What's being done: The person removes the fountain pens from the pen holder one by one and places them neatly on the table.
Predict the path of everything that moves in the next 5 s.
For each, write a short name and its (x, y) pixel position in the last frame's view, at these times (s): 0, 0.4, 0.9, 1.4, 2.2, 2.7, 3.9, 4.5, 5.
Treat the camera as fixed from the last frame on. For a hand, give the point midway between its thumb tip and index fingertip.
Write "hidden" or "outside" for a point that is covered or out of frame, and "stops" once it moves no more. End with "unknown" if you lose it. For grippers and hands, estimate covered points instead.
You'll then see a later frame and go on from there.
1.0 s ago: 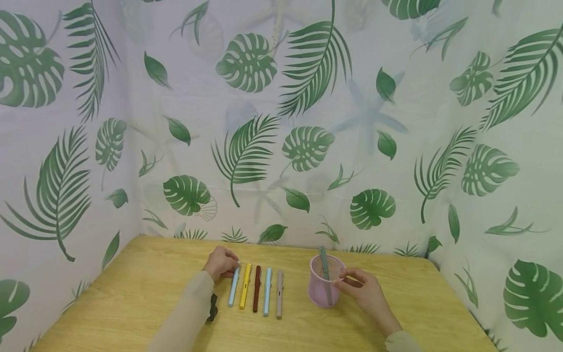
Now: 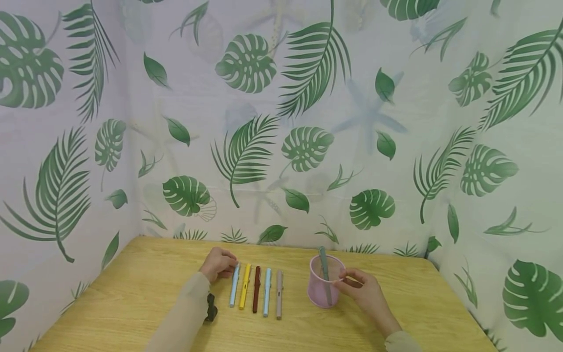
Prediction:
left hand: (250, 254) (253, 249) (259, 245) (270, 241) (282, 236) (293, 236) (318, 243) (325, 241) (329, 242)

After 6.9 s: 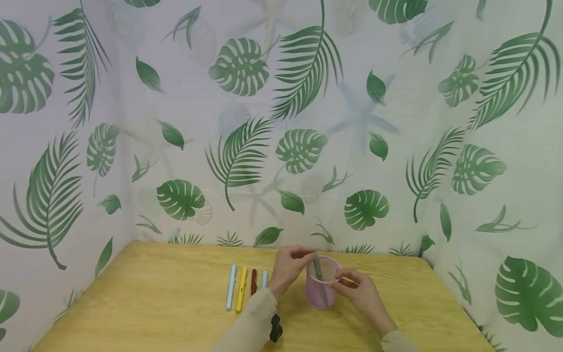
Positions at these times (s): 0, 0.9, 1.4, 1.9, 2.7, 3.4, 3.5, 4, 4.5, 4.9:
gray-green fountain pen: (319, 274) (319, 274) (317, 268) (313, 263) (302, 252) (287, 255) (284, 256) (268, 262) (257, 265) (249, 267)
left hand: (322, 246) (321, 248) (318, 239) (314, 234) (299, 221) (284, 224) (279, 225) (266, 230) (257, 233) (252, 234)

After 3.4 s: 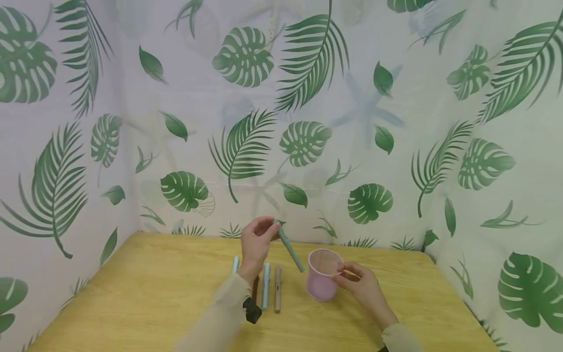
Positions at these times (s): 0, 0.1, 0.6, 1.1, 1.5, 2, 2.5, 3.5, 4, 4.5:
gray-green fountain pen: (290, 248) (287, 249) (270, 255) (259, 258) (252, 259) (243, 263) (236, 265) (225, 271) (223, 277) (225, 278)
left hand: (287, 217) (282, 218) (269, 223) (260, 226) (255, 228) (248, 230) (244, 230) (242, 237) (244, 246) (243, 249)

